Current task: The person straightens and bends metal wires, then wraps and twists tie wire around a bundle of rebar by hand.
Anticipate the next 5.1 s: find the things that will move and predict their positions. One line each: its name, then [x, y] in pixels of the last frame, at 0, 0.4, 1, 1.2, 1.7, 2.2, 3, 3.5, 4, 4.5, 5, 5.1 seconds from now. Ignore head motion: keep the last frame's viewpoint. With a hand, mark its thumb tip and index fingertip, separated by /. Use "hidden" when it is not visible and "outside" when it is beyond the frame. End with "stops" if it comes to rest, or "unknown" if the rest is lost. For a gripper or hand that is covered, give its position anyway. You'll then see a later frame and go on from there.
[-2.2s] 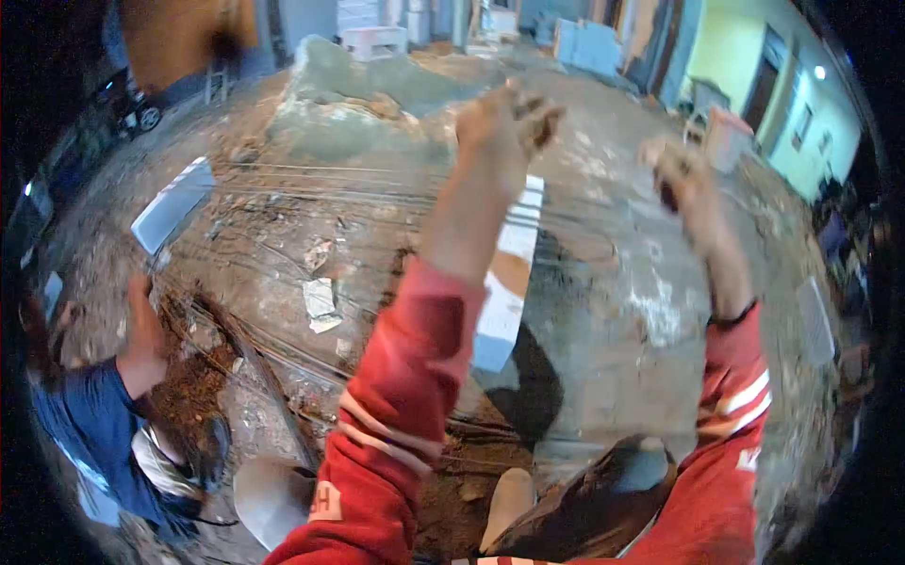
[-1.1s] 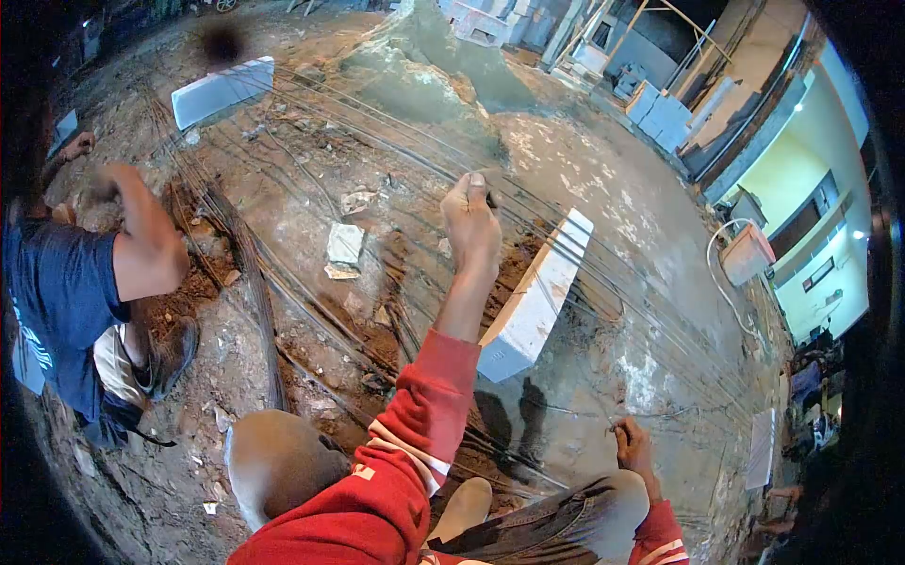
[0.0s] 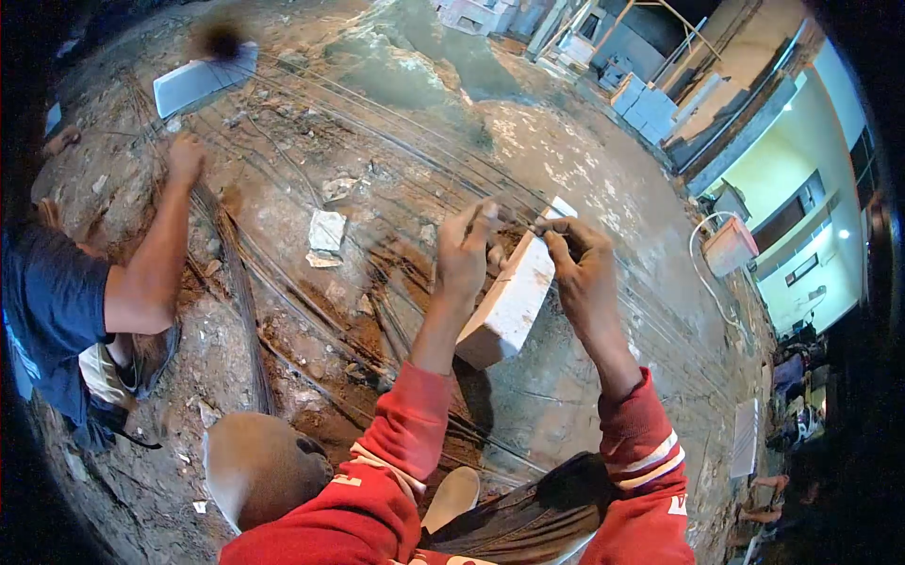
thin metal tie wire: [518, 220] [485, 224] [486, 215] [488, 215] [479, 213] [465, 216] [482, 207] [466, 218] [488, 217] [486, 221] [465, 229] [478, 227]
left hand: [485, 202]/[504, 207] [460, 175]/[469, 166] [464, 178]/[420, 132] [466, 180]/[427, 133] [458, 176]/[415, 136] [412, 165]/[417, 157] [460, 177]/[467, 162] [445, 173]/[458, 167] [464, 190]/[456, 197] [478, 189]/[480, 178] [455, 184]/[461, 181] [470, 196]/[472, 192]
right hand: [555, 232]/[547, 230] [526, 266]/[520, 257] [511, 251]/[505, 241] [516, 251]/[510, 244] [512, 247]/[504, 240] [503, 243]/[496, 240] [509, 235]/[502, 236] [495, 253]/[492, 257] [513, 243]/[507, 243] [512, 240]/[503, 243] [487, 268]/[487, 262] [485, 268]/[490, 267]

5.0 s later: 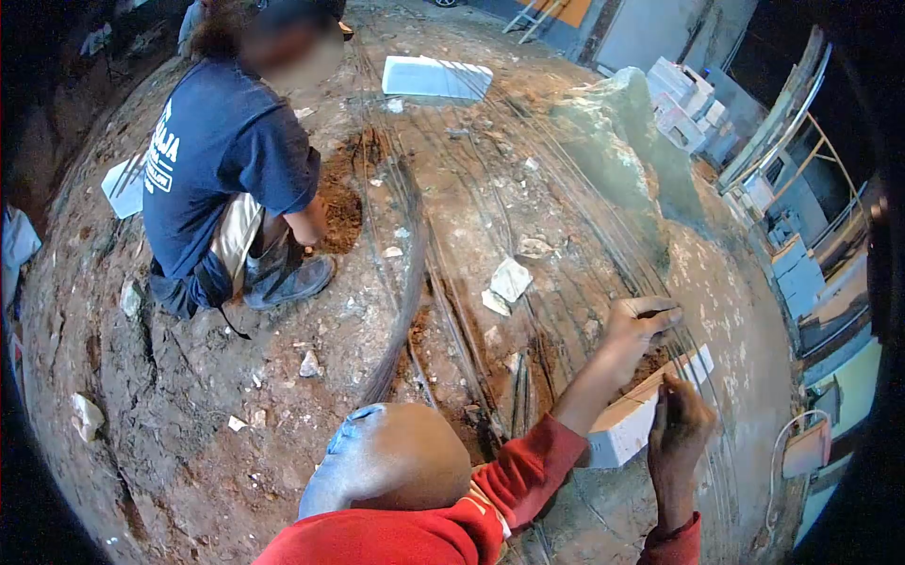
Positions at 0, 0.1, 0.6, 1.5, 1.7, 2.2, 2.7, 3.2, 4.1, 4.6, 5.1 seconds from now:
thin metal tie wire: [669, 350] [673, 352] [674, 354] [649, 361] [653, 353] [644, 351] [645, 341] [723, 361] [722, 393] [655, 373] [650, 374]
left hand: [679, 311]/[679, 309] [683, 326]/[682, 322] [676, 318]/[672, 290] [653, 305]/[642, 310] [651, 306]/[642, 317] [635, 302]/[628, 308] [616, 292]/[621, 304] [703, 367]/[714, 361] [708, 375]/[712, 368] [638, 295]/[646, 294] [613, 265]/[604, 254]
right hand: [671, 388]/[672, 384] [661, 386]/[663, 387] [669, 377]/[670, 389] [641, 406]/[644, 400] [686, 372]/[678, 374] [654, 389]/[654, 380] [664, 382]/[656, 382] [745, 334]/[736, 332] [730, 435]/[723, 436] [665, 430]/[657, 438] [666, 436]/[661, 432]

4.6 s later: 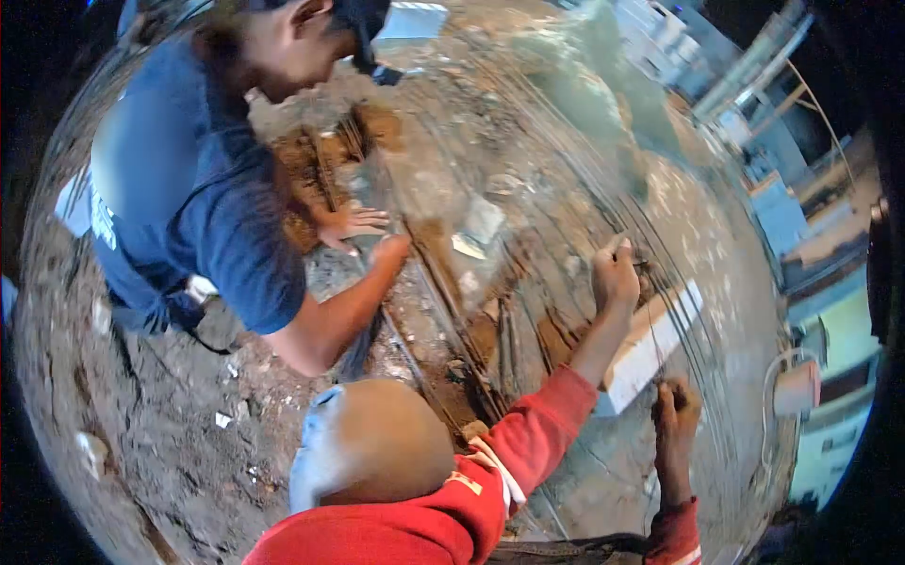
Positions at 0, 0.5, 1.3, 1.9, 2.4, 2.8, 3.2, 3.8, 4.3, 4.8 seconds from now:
thin metal tie wire: [651, 322] [646, 325] [640, 326] [634, 322] [641, 323] [647, 316] [629, 326] [638, 314] [631, 318] [636, 323]
left hand: [626, 235]/[635, 233] [597, 203]/[586, 189] [566, 196]/[561, 186] [587, 185]/[601, 185] [593, 195]/[613, 197] [593, 188]/[578, 166] [571, 178]/[565, 163] [599, 199]/[592, 197] [592, 191]/[574, 179] [593, 190]/[587, 180]

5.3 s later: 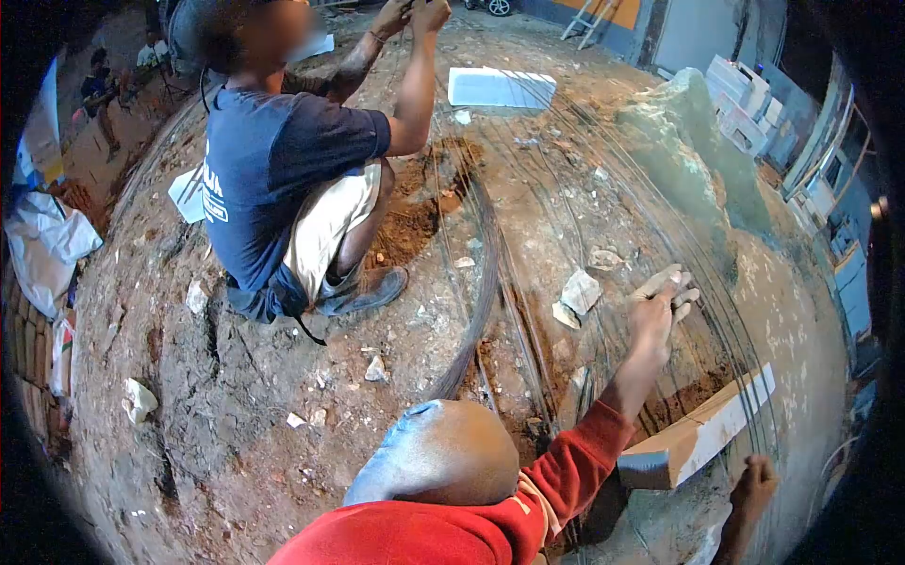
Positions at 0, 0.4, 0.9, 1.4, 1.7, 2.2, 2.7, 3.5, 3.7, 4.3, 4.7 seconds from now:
thin metal tie wire: [714, 384] [700, 391] [702, 390] [713, 390] [686, 412] [690, 425] [693, 402] [696, 365] [690, 368] [662, 382] [626, 393]
left hand: [678, 275]/[680, 268] [649, 269]/[651, 263] [639, 274]/[630, 264] [642, 271]/[644, 271] [634, 276]/[637, 277] [642, 283]/[641, 287] unknown
right hand: [750, 458]/[747, 462] [723, 477]/[723, 480] [735, 479]/[740, 479] [768, 468]/[763, 472] [718, 506]/[716, 512] [710, 536]/[709, 537] unknown

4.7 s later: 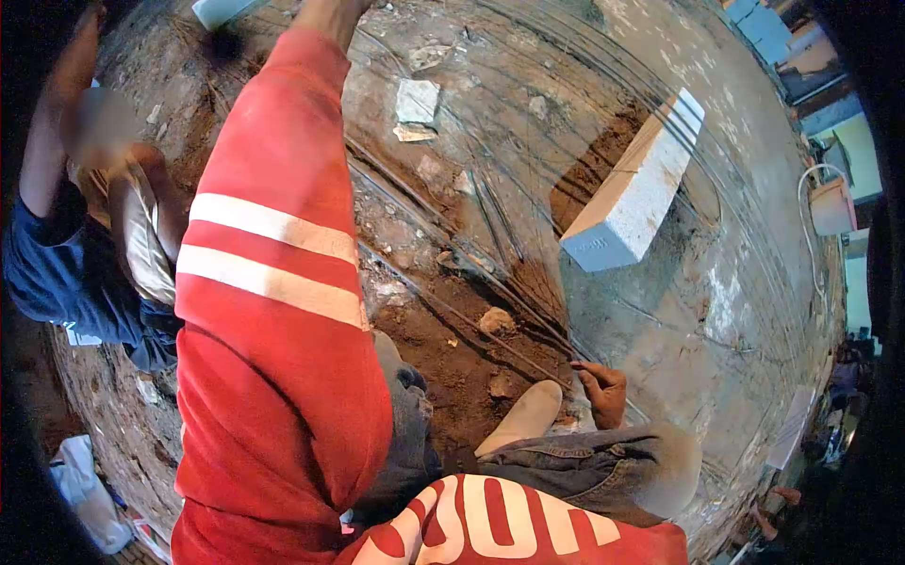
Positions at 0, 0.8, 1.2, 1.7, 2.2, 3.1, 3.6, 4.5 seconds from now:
thin metal tie wire: [502, 184] [485, 214] hidden hidden hidden hidden hidden hidden
left hand: outside outside [381, 32]/[372, 36] [448, 163]/[449, 157] [511, 153]/[531, 147] [466, 232]/[499, 218] [476, 228]/[479, 223] [479, 171]/[512, 150]
right hand: [587, 368]/[582, 361] [581, 387]/[576, 369] [580, 332]/[586, 322] [589, 172]/[589, 163] [544, 197]/[539, 188] [521, 308]/[533, 288] [543, 291]/[547, 285] [622, 334]/[622, 310]

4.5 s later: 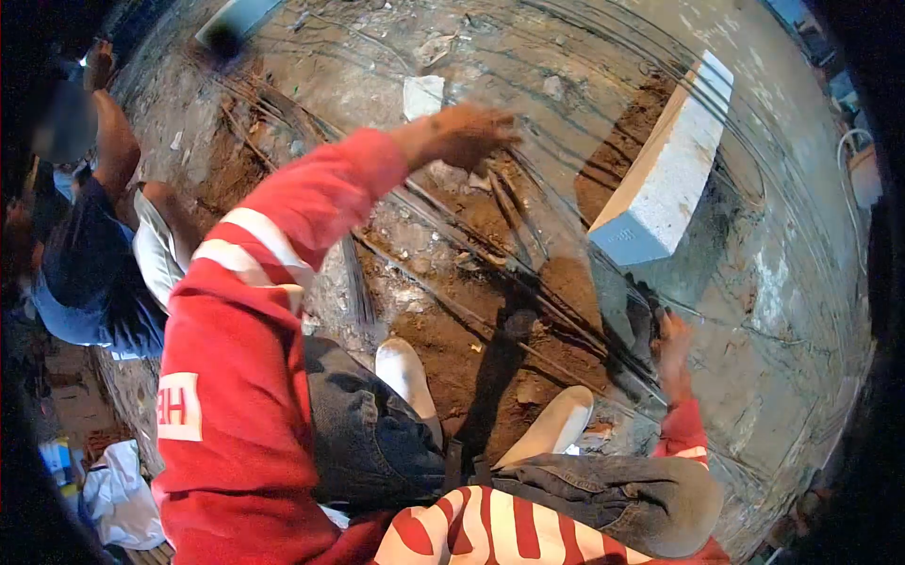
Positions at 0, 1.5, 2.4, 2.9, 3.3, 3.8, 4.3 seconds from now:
bundle of dark tie wires: [348, 254] [334, 211] [331, 209] [321, 201] [313, 196] [313, 193] [265, 188]
thin metal tie wire: hidden hidden hidden hidden [338, 179] [379, 143] [521, 45]
left hand: [483, 166]/[518, 139] [337, 229]/[332, 221] [339, 233]/[331, 223] [328, 236]/[331, 225] [344, 230]/[330, 220] [345, 228]/[331, 221] outside
right hand: [658, 334]/[657, 308] [331, 205]/[349, 201] [340, 195]/[351, 191] [332, 190]/[346, 186] [334, 153]/[332, 161] [376, 148]/[387, 127] [651, 149]/[628, 129]

